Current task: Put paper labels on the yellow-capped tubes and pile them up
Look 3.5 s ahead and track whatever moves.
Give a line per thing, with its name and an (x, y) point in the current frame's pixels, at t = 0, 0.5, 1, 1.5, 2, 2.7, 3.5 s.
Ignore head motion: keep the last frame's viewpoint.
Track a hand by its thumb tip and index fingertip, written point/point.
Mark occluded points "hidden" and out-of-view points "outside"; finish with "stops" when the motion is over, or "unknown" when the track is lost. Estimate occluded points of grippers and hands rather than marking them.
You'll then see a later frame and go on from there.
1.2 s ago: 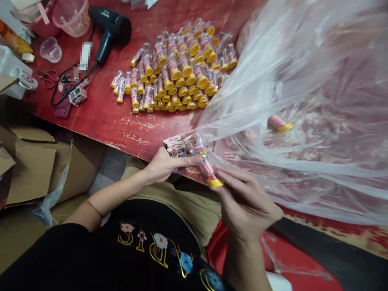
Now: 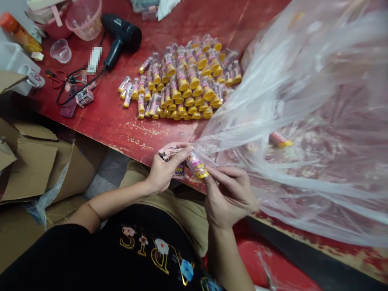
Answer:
stack of printed labels: (172, 156) (140, 144) (167, 145) (171, 149) (168, 150) (179, 154) (159, 146)
yellow-capped tube: (279, 141) (279, 141) (247, 152) (219, 163) (225, 172) (210, 169) (178, 146)
left hand: (193, 146)/(188, 147) (144, 135)/(142, 129) (183, 132)/(174, 137) (198, 141)/(182, 150) (185, 125)/(175, 146) (217, 160)/(196, 156) (184, 152)/(174, 131)
right hand: (202, 171)/(205, 166) (149, 99)/(146, 100) (273, 132)/(288, 149) (198, 147)/(196, 158) (208, 174)/(228, 155) (206, 184)/(234, 164) (184, 157)/(184, 147)

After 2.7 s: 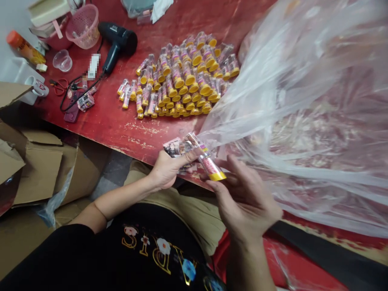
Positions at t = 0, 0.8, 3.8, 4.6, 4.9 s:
stack of printed labels: (177, 150) (158, 144) (196, 151) (184, 154) (186, 155)
yellow-capped tube: (209, 163) (176, 142) hidden hidden hidden
yellow-capped tube: hidden hidden hidden (231, 164) (220, 166)
left hand: (214, 153)/(195, 151) (182, 147)/(172, 129) (227, 138)/(214, 141) (212, 139)/(203, 142) (224, 155)/(205, 146)
right hand: (207, 179)/(232, 156) (183, 153)/(182, 143) unknown

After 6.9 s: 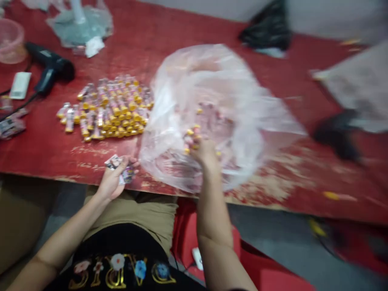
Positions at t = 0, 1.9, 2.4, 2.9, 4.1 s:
yellow-capped tube: hidden (157, 172) (156, 176) (149, 173) (136, 150)
left hand: (128, 156)/(126, 158) (137, 154)/(129, 158) (128, 150)/(126, 162) (141, 164)/(131, 161) (124, 153)/(124, 146)
right hand: (189, 138)/(189, 140) (146, 171)/(146, 166) (154, 176)/(153, 170) (156, 186)/(155, 168) (142, 153)/(141, 145)

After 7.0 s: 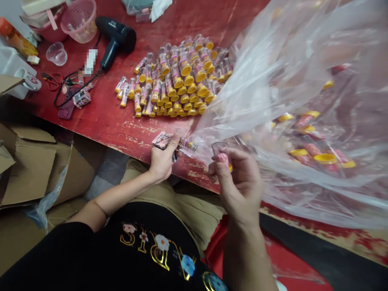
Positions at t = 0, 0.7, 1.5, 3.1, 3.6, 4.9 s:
stack of printed labels: (164, 144) (164, 146) (176, 151) (166, 141) (170, 146) (176, 152)
yellow-capped tube: (222, 158) (221, 162) (201, 155) hidden hidden hidden
yellow-capped tube: hidden hidden hidden (288, 141) (222, 158) hidden
left hand: (184, 130)/(176, 141) (183, 131)/(176, 143) (209, 160)/(197, 136) (178, 128)/(174, 122) (195, 136)/(184, 143) (206, 134)/(187, 145)
right hand: (220, 164)/(224, 154) (218, 167)/(221, 154) (205, 168)/(215, 157) (241, 139)/(241, 146) (203, 149)/(203, 151) unknown

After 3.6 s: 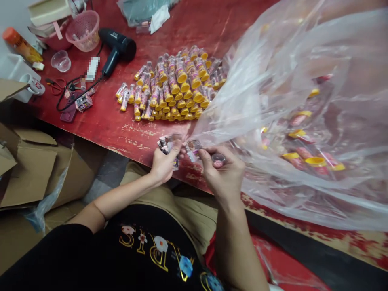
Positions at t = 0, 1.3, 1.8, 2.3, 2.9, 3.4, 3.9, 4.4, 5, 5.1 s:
stack of printed labels: (168, 148) (174, 154) (176, 157) (169, 156) (174, 159) (178, 158) (180, 163) (174, 156) stops
yellow-capped tube: (218, 160) hidden (220, 167) (215, 170) (215, 173) (204, 169) (202, 164) (194, 155) stops
left hand: (191, 139)/(182, 145) (201, 137)/(184, 147) (206, 145)/(193, 150) (188, 132)/(177, 149) (203, 148)/(189, 155) (214, 167)/(193, 164) (214, 181)/(202, 165) (206, 171)/(197, 142) (208, 170)/(200, 151) (208, 170)/(197, 159)

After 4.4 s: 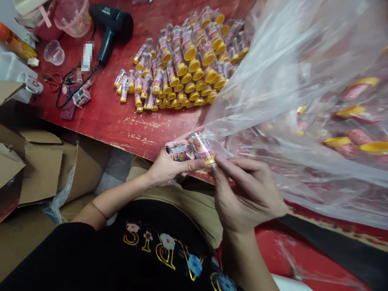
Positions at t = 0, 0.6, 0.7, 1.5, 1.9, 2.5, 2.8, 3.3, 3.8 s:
stack of printed labels: (179, 152) (180, 152) (181, 154) (160, 143) (173, 143) (178, 148) (182, 149) (182, 153) (186, 160)
yellow-capped tube: hidden hidden hidden hidden hidden (329, 124) (309, 138) (226, 159) (234, 166)
left hand: (219, 170)/(207, 134) (221, 169)/(211, 145) (221, 169)/(207, 154) (174, 123)/(179, 131) (199, 129)/(195, 134) (216, 136)/(195, 140) (212, 124)/(197, 132) (201, 123)/(198, 133) (217, 135)/(205, 144)
right hand: (211, 166)/(215, 156) (213, 164)/(215, 159) (213, 165)/(218, 159) (194, 102)/(198, 98) (206, 138)/(208, 141) (312, 119)/(313, 121) (281, 134)/(292, 127) (216, 164)/(229, 152) (224, 168)/(233, 154)

